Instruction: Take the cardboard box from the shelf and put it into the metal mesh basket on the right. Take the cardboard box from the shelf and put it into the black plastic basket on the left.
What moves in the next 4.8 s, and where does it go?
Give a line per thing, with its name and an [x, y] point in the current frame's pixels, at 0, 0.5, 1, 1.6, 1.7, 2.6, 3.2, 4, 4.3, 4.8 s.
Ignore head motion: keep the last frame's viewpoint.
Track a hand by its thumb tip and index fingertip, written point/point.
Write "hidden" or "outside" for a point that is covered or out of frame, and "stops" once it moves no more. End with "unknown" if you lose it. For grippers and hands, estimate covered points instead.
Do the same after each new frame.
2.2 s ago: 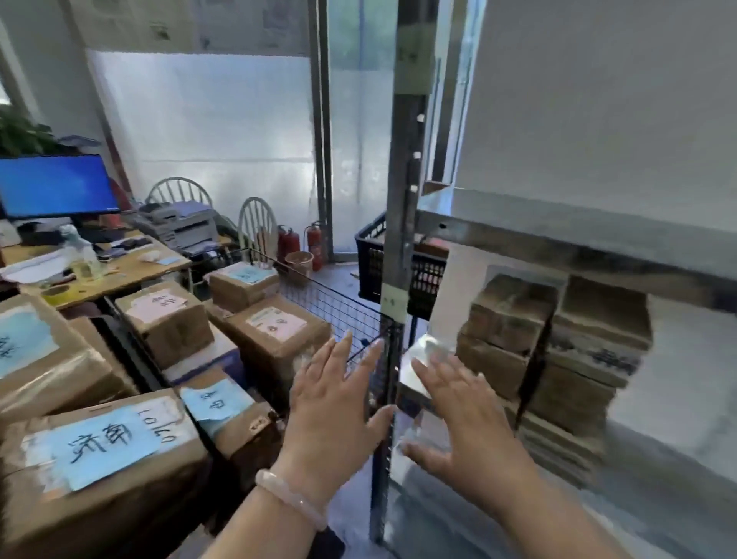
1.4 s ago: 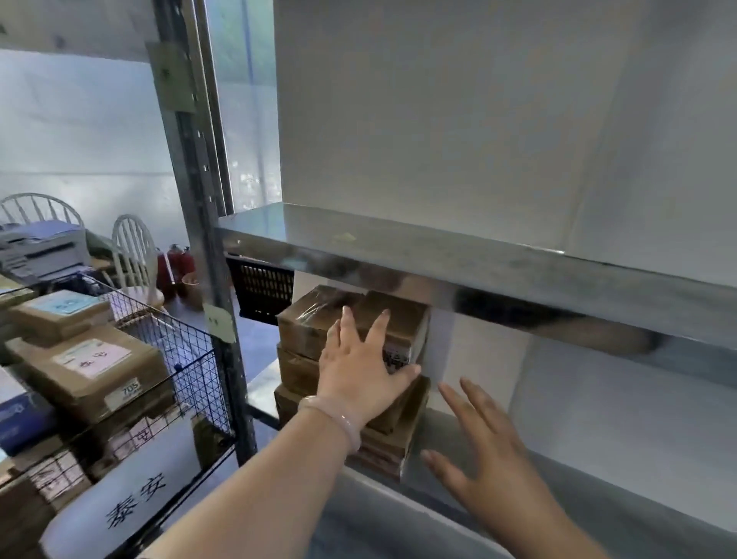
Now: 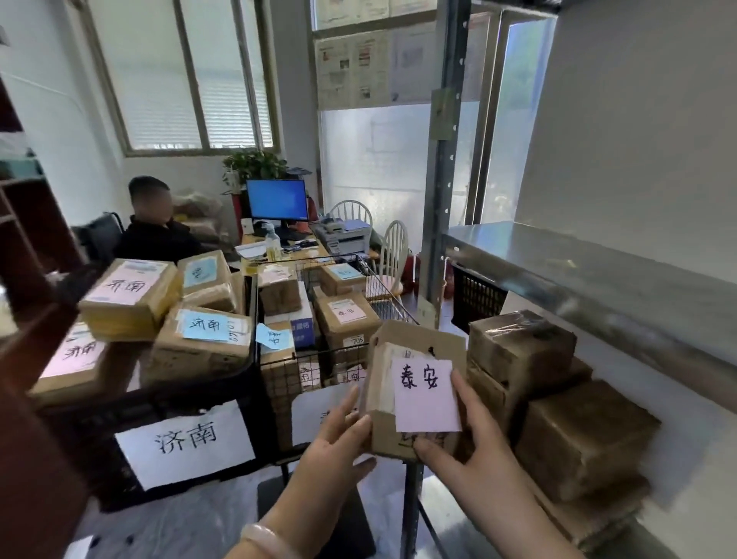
small cardboard box with pink note and black-printed tape: [415, 390] [354, 342] [344, 293] [353, 290] stops
printed cardboard box with blue note: [585, 438] [585, 438] [585, 438] [585, 438] [585, 438] [585, 438] [585, 438] [600, 443] [556, 431] [460, 410]
left hand: [381, 415]/[367, 383] [320, 359]/[317, 340] [301, 293]/[298, 273] [317, 277]/[308, 254] [321, 276]/[312, 255] [374, 309]/[373, 270] [509, 436]/[522, 374] [590, 459]/[587, 410] [526, 439]/[520, 411] [432, 435]/[418, 401]
right hand: [411, 442]/[451, 367] [315, 385]/[363, 315] [315, 309]/[349, 280] [346, 299]/[357, 279] [352, 296]/[357, 277] [371, 331]/[392, 284] [509, 468]/[564, 418] outside/[712, 506] [597, 508]/[639, 459] [449, 481]/[510, 396]

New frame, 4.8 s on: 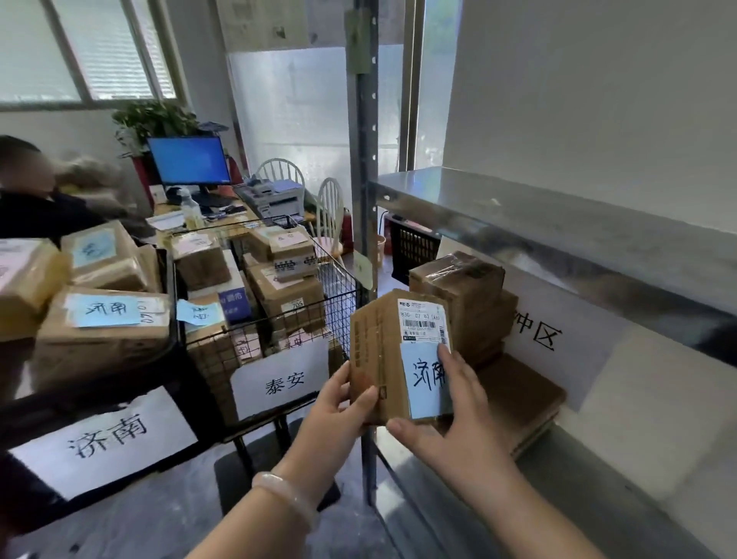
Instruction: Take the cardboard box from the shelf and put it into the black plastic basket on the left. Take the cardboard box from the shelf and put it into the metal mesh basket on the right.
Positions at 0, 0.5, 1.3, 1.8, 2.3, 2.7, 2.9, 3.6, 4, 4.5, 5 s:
printed cardboard box with blue note: [401, 360] [285, 313] [165, 234] [94, 232] [82, 244] stops
flat cardboard box with pink note and red-and-white tape: [518, 400] [518, 400] [518, 400] [518, 400] [518, 400] [518, 400] [518, 400] [518, 400] [512, 416] [510, 440] [415, 377]
left hand: [375, 388]/[359, 358] [247, 332]/[221, 292] [100, 255]/[76, 210] [20, 218]/outside [35, 223]/[11, 188] [166, 248]/[152, 198] [257, 277]/[252, 224] [496, 428]/[495, 368] [529, 463]/[512, 408] [500, 436]/[488, 416] [365, 414]/[375, 389]
right hand: [391, 430]/[446, 339] [264, 356]/[303, 284] [124, 262]/[164, 207] [49, 236]/[89, 197] [50, 236]/[71, 196] [164, 271]/[181, 215] [255, 292]/[282, 237] [503, 445]/[555, 392] [559, 504]/[595, 449] [571, 498]/[607, 446] [427, 434]/[472, 370]

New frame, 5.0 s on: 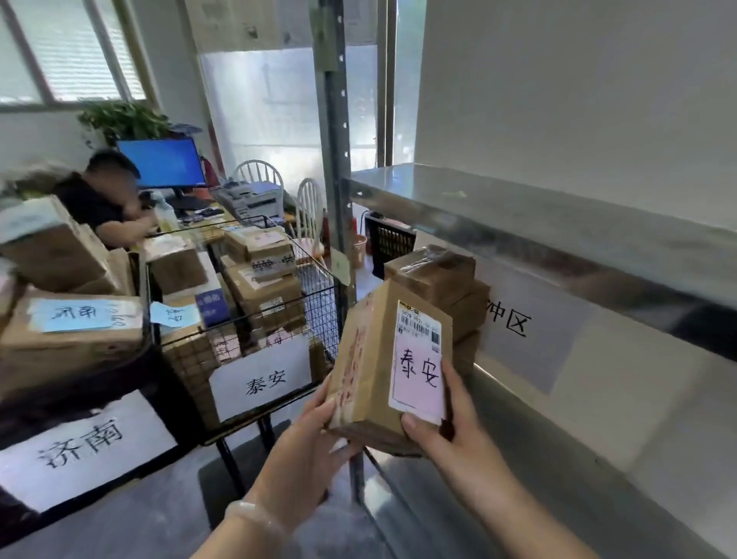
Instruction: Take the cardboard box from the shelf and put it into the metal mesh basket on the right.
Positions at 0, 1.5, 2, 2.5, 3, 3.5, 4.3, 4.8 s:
flat cardboard box with pink note and red-and-white tape: [391, 367] [240, 284] [233, 307] [227, 303] stops
small glossy taped cardboard box with pink note: [431, 274] [431, 274] [431, 274] [431, 274] [431, 274] [406, 267] [288, 275] [191, 285]
left hand: [341, 402]/[350, 378] [179, 262]/[172, 255] [188, 264]/[178, 251] [270, 280]/[265, 243] [401, 290]/[396, 245] [401, 284]/[387, 256] [247, 293]/[261, 286] [129, 274]/[108, 247]
right hand: [399, 416]/[442, 353] [251, 268]/[250, 258] [235, 296]/[240, 277] [272, 288]/[286, 250] [394, 319]/[414, 274] [431, 330]/[448, 285] [263, 293]/[301, 255] [154, 306]/[191, 264]

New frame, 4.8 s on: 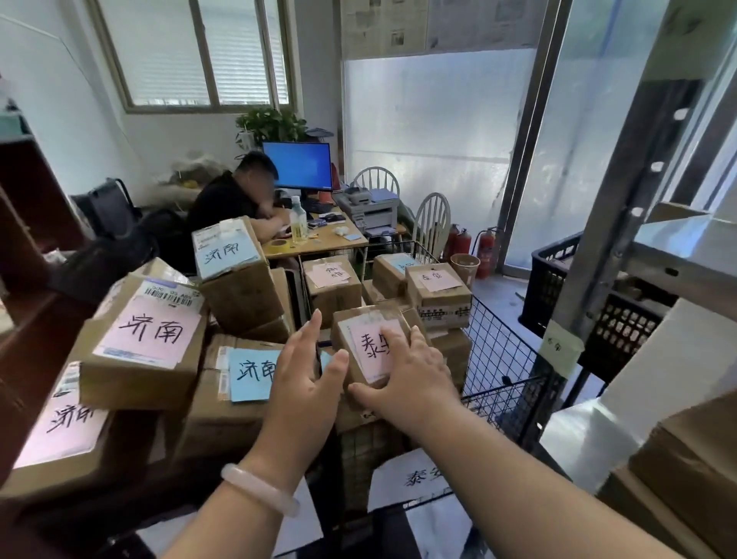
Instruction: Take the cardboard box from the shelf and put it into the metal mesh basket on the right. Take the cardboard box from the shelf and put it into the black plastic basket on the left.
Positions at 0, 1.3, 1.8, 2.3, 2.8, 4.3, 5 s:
small glossy taped cardboard box with pink note: [375, 346] [359, 363] stops
long cardboard box with green Tai'an note: [691, 461] outside [721, 448] [580, 390] [528, 342] [469, 329] [469, 329]
wide cardboard box with green Jinan note: [651, 515] [651, 515] [651, 515] [651, 515] [651, 515] [651, 515] [712, 517]
left hand: [339, 347]/[320, 306] outside outside/[698, 417] [563, 424]/[577, 420] [473, 387]/[453, 349] [658, 474]/[637, 412] outside/[684, 461]
right hand: [350, 383]/[387, 324] outside outside [676, 485]/[674, 402] [538, 404]/[576, 333] [673, 484]/[722, 434] outside

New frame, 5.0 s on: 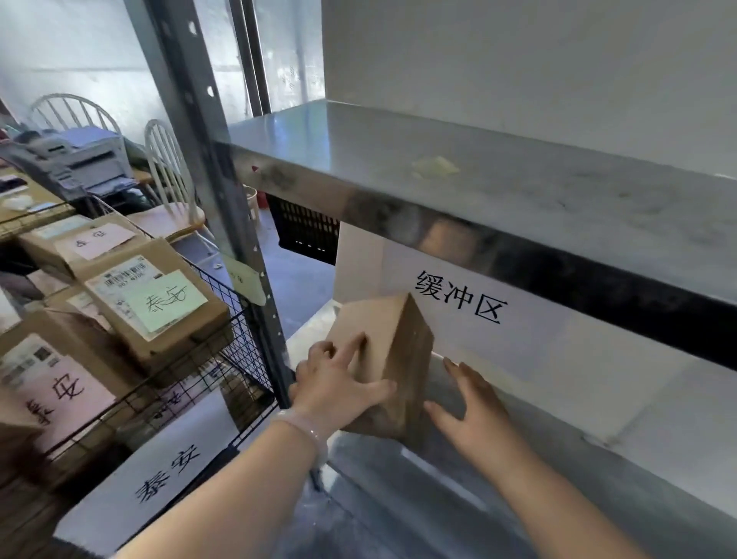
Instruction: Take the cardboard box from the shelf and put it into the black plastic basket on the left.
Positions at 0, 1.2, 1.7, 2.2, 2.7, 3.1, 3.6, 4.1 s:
wide cardboard box with green Jinan note: [383, 367] [223, 406] outside hidden hidden hidden hidden hidden
left hand: [393, 385]/[364, 331] [227, 464]/[170, 397] outside unknown
right hand: [423, 402]/[444, 355] [273, 424]/[287, 337] outside unknown

